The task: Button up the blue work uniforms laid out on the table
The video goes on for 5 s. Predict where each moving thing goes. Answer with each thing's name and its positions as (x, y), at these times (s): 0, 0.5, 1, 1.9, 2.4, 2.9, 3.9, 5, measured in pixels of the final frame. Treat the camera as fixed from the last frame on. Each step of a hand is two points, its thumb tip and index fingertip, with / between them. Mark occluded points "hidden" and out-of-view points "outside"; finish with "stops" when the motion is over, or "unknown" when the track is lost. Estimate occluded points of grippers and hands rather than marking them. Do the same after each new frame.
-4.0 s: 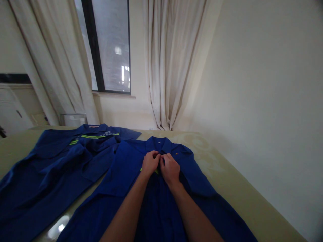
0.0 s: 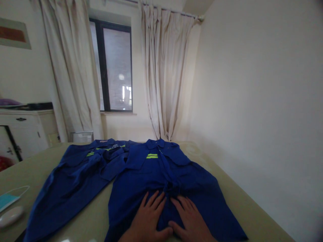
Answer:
blue work jacket with yellow reflective stripes: (164, 180) (167, 183) (164, 197) (162, 202) (158, 206) (113, 173) (118, 176) (118, 176)
left hand: (168, 230)/(169, 197) (166, 217)/(169, 215) (141, 213)/(141, 214) (127, 206)/(123, 192) (129, 192)/(134, 184) unknown
right hand: (171, 224)/(170, 199) (188, 199)/(182, 197) (196, 227)/(191, 218) (197, 194)/(197, 184) (184, 190)/(177, 170) (138, 146)/(137, 136) (164, 195)/(161, 194) (165, 200)/(162, 197)

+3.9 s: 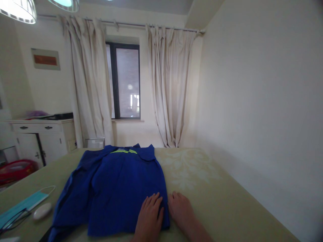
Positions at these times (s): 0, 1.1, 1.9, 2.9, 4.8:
blue work jacket with yellow reflective stripes: (129, 182) (129, 182) (129, 182) (129, 182) (164, 185)
left hand: (161, 208)/(164, 198) (163, 209)/(165, 198) (162, 209)/(165, 198) (154, 212)/(154, 199) (125, 183)/(124, 178)
right hand: (173, 202)/(170, 201) (174, 208)/(171, 204) (174, 208)/(170, 201) (174, 206)/(171, 201) (215, 154)/(210, 151)

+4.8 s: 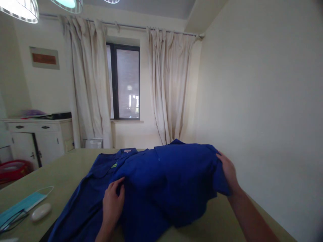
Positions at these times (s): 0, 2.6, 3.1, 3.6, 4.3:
blue work jacket with yellow reflective stripes: (164, 185) (165, 191) (165, 184) (165, 181) (167, 179)
left hand: (125, 183)/(124, 178) (174, 239)/(174, 212) (169, 198)/(170, 188) (160, 199)/(165, 185) (161, 202)/(163, 199)
right hand: (214, 155)/(209, 152) (176, 196)/(172, 197) (169, 176)/(166, 174) (161, 205)/(160, 192) (169, 197)/(166, 197)

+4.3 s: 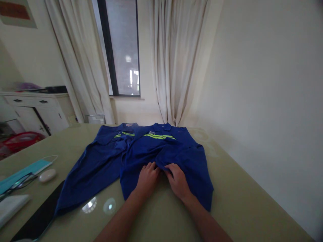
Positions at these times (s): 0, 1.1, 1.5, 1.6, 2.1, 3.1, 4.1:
left hand: (159, 172)/(161, 170) (160, 170)/(163, 169) (164, 187)/(164, 187) (163, 188)/(163, 189) (160, 172)/(160, 172) (149, 160)/(148, 162) (162, 170)/(163, 170)
right hand: (167, 169)/(164, 169) (171, 169)/(166, 163) (171, 170)/(164, 167) (170, 170)/(165, 165) (171, 169)/(168, 166) (180, 165)/(178, 160) (167, 171)/(163, 169)

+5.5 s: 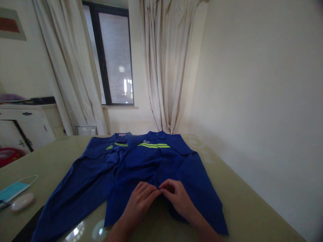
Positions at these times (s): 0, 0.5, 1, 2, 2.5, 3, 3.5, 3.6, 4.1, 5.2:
left hand: (158, 197)/(163, 191) (158, 196)/(163, 192) (156, 193)/(160, 191) (158, 191)/(162, 189) (159, 193)/(163, 194) (157, 190)/(163, 189) (157, 192)/(160, 190) (157, 191)/(160, 189) (158, 193)/(160, 190) (154, 195)/(158, 193)
right hand: (160, 189)/(160, 190) (161, 192)/(159, 193) (159, 189)/(159, 189) (159, 189)/(161, 190) (158, 191)/(161, 190) (161, 188)/(160, 188) (159, 189)/(161, 189) (159, 189)/(161, 189) (158, 191)/(162, 191) (156, 194)/(160, 190)

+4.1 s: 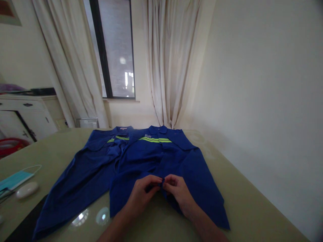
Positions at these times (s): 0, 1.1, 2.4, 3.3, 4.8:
blue work jacket with yellow reflective stripes: (163, 160) (163, 161) (162, 162) (161, 165) (162, 169)
left hand: (159, 187)/(162, 183) (155, 188)/(159, 187) (148, 197)/(155, 196) (166, 210)/(164, 217) (159, 191)/(164, 192)
right hand: (160, 185)/(163, 185) (158, 188)/(161, 184) (167, 197)/(158, 188) (168, 184)/(169, 179) (166, 179)/(167, 179)

